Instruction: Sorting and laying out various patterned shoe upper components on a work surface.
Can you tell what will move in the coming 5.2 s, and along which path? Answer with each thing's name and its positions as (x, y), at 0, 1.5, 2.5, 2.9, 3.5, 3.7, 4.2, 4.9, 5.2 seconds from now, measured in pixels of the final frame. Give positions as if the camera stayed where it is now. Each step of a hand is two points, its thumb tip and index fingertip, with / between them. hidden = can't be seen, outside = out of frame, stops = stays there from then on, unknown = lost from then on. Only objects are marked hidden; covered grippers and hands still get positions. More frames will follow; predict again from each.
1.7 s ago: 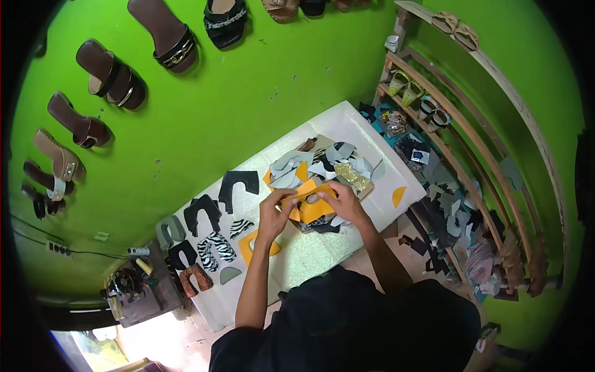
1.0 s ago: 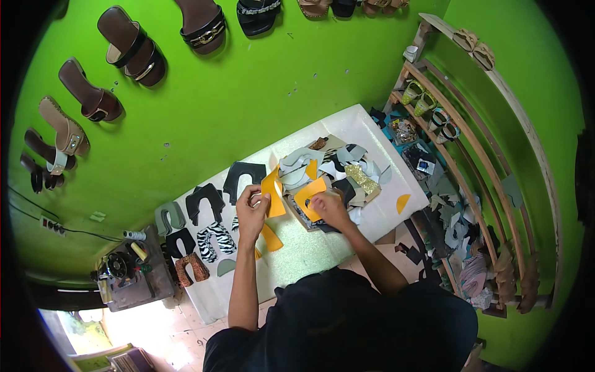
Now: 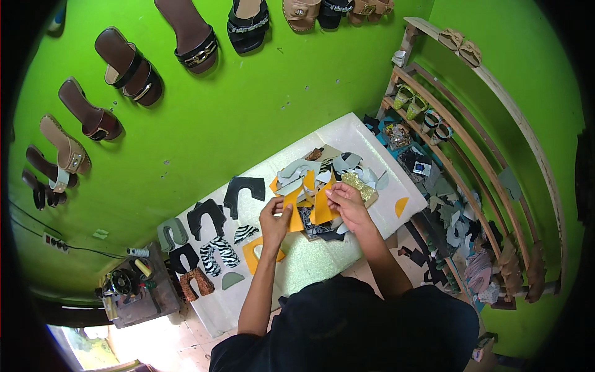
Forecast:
yellow U-shaped shoe upper: (293, 202) (303, 212) (299, 205) (271, 217) (227, 259) (215, 262) (221, 250) stops
yellow U-shaped shoe upper: (323, 203) (306, 210) (299, 201) (291, 209) (265, 245) (255, 247) (259, 244) stops
left hand: (291, 207)/(286, 201) (294, 214)/(293, 209) (277, 207)/(274, 196) (271, 223)/(263, 214) (256, 269)/(249, 260) (250, 271)/(246, 265) (255, 267)/(251, 259) (258, 264)/(254, 257) (255, 259)/(254, 258)
right hand: (327, 193)/(330, 192) (313, 218)/(313, 203) (321, 211)/(313, 193) (312, 217)/(310, 207) (285, 246)/(280, 240) (281, 250)/(272, 242) (281, 247)/(272, 239) (280, 255)/(272, 240) (281, 255)/(274, 240)

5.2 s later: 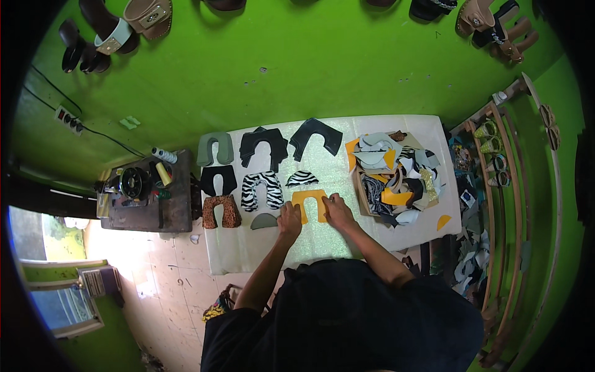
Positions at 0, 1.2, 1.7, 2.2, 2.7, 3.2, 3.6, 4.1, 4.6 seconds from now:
yellow U-shaped shoe upper: (310, 194) (433, 215) stops
yellow U-shaped shoe upper: (396, 198) (394, 198) (393, 192) (412, 178) (396, 178) (381, 171) (392, 181) (397, 187) (400, 180)
yellow U-shaped shoe upper: hidden hidden hidden (394, 198) (394, 198) (393, 180) (408, 180) (396, 187) (401, 180)
left hand: (298, 210)/(296, 208) (381, 202)/(379, 195) (383, 196)/(381, 190) (410, 180)/(407, 173) (391, 180)/(388, 174) (378, 167)/(376, 162) (387, 171)/(386, 165) (392, 174)/(390, 172) (391, 178)/(391, 173)
right hand: (326, 216)/(325, 198) (398, 206)/(401, 195) (398, 196)/(401, 192) (409, 187)/(410, 181) (402, 192)/(403, 183) (399, 189)/(400, 185) (411, 180)/(412, 172) (395, 186)/(398, 180) (408, 188)/(415, 175)

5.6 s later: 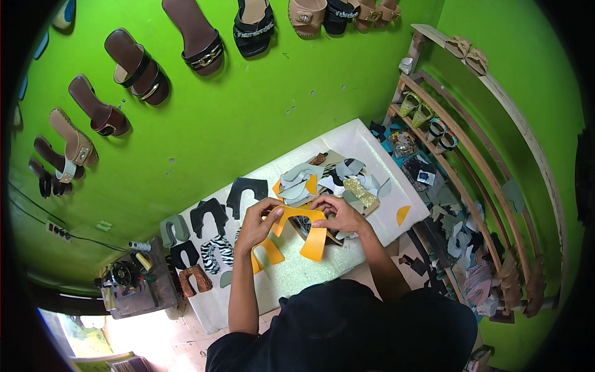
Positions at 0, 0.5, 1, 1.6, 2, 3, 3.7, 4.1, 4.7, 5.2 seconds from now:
yellow U-shaped shoe upper: (301, 213) (299, 203) (254, 225) (230, 254) (223, 250) (232, 245) (259, 240) stops
yellow U-shaped shoe upper: (303, 213) (301, 202) (277, 219) (264, 248) (259, 244) (261, 243) hidden hidden hidden hidden
yellow U-shaped shoe upper: hidden hidden hidden hidden hidden hidden (306, 205) (309, 203) (315, 182) (279, 206)
left hand: (283, 212)/(283, 208) (278, 204)/(279, 202) (264, 237)/(260, 232) (257, 271)/(254, 265) (250, 264)/(248, 257) (260, 259)/(256, 250) (304, 226)/(302, 220) (302, 215)/(302, 210) (309, 190)/(318, 192) (272, 204)/(272, 199)
right hand: (314, 226)/(315, 214) (316, 213)/(315, 201) (299, 233)/(299, 214) (286, 257)/(281, 252) (279, 253)/(274, 247) (280, 255)/(276, 244) (322, 206)/(317, 202) (325, 199)/(326, 196) (322, 199)/(323, 192) (319, 203)/(317, 197)

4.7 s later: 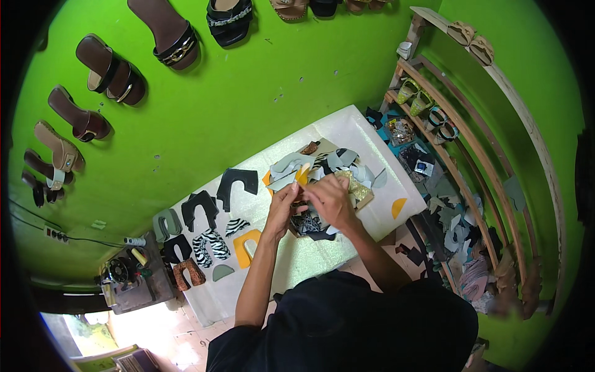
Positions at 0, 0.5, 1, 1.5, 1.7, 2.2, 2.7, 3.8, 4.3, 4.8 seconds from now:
yellow U-shaped shoe upper: (302, 177) (264, 202) (256, 206) (261, 201) (271, 197) (282, 203) (281, 203) (281, 201) (264, 215) (250, 244)
yellow U-shaped shoe upper: hidden hidden (293, 195) (307, 175) (303, 174) (285, 204) (283, 203) (284, 200) (266, 214) (253, 243)
left hand: (296, 185)/(305, 187) (257, 201)/(257, 196) (253, 210)/(251, 205) (261, 201)/(259, 196) (275, 198)/(271, 194) (277, 196)/(283, 194) (280, 199)/(284, 197) (264, 201)/(268, 199) (253, 235)/(246, 221) (247, 265)/(243, 258)
right hand: (309, 195)/(309, 188) (306, 199)/(305, 192) (302, 200)/(302, 198) (327, 172)/(326, 171) (327, 175)/(327, 173) (294, 223)/(294, 220) (291, 237)/(290, 231) (301, 208)/(304, 193) (290, 218)/(289, 213) (276, 250)/(268, 241)

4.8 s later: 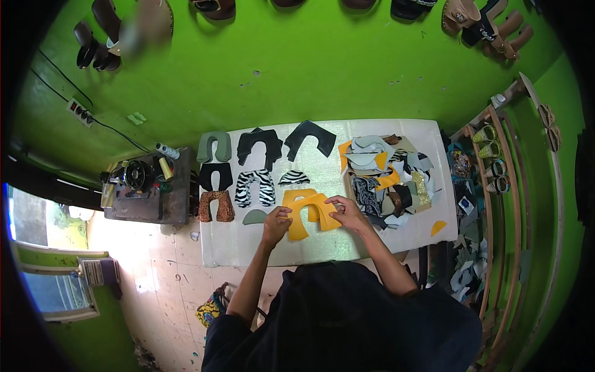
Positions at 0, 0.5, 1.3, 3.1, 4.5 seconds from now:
yellow U-shaped shoe upper: (310, 201) (296, 191) (295, 191) (323, 194) (323, 194)
yellow U-shaped shoe upper: (310, 201) (301, 192) (302, 194) hidden hidden
yellow U-shaped shoe upper: (389, 179) (389, 179) (389, 179) (400, 177) (356, 178)
left hand: (292, 221)/(290, 212) (283, 211)/(283, 200) (289, 217)/(290, 201) (367, 188)/(369, 183) (348, 167)/(348, 167)
right hand: (331, 218)/(327, 206) (320, 214)/(316, 200) (319, 217)/(316, 198) (406, 173)/(404, 174) (377, 197)/(379, 193)

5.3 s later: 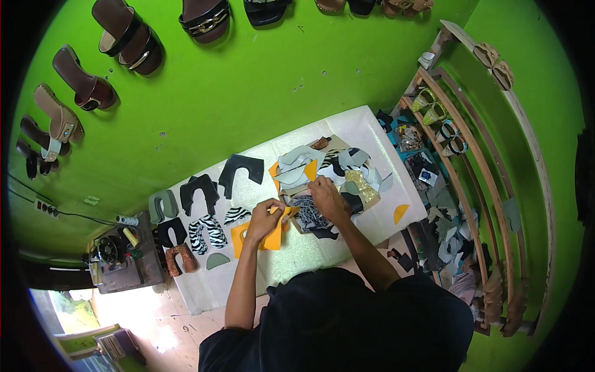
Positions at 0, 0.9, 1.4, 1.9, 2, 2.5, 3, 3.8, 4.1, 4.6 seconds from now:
yellow U-shaped shoe upper: (277, 226) (307, 197) (305, 215) (301, 212) (306, 216) (304, 206) (299, 197) (304, 192) (298, 201) (259, 218)
yellow U-shaped shoe upper: hidden (310, 204) (313, 206) (338, 212) (333, 209) (318, 199) (304, 196) (304, 192) (298, 202) (258, 219)
left hand: (283, 209)/(284, 209) (308, 193)/(307, 189) (306, 210)/(308, 199) (297, 196)/(299, 185) (301, 199)/(303, 188) (304, 203)/(305, 192) (293, 197)/(297, 191) (290, 220)/(283, 203) (280, 226)/(277, 214) (246, 244)/(243, 235)
right hand: (313, 190)/(313, 188) (316, 224)/(316, 218) (326, 206)/(325, 198) (332, 211)/(329, 206) (324, 213)/(323, 207) (318, 199)/(320, 194) (320, 207)/(318, 181) (321, 208)/(322, 193) (322, 215)/(320, 198) (288, 228)/(281, 214)

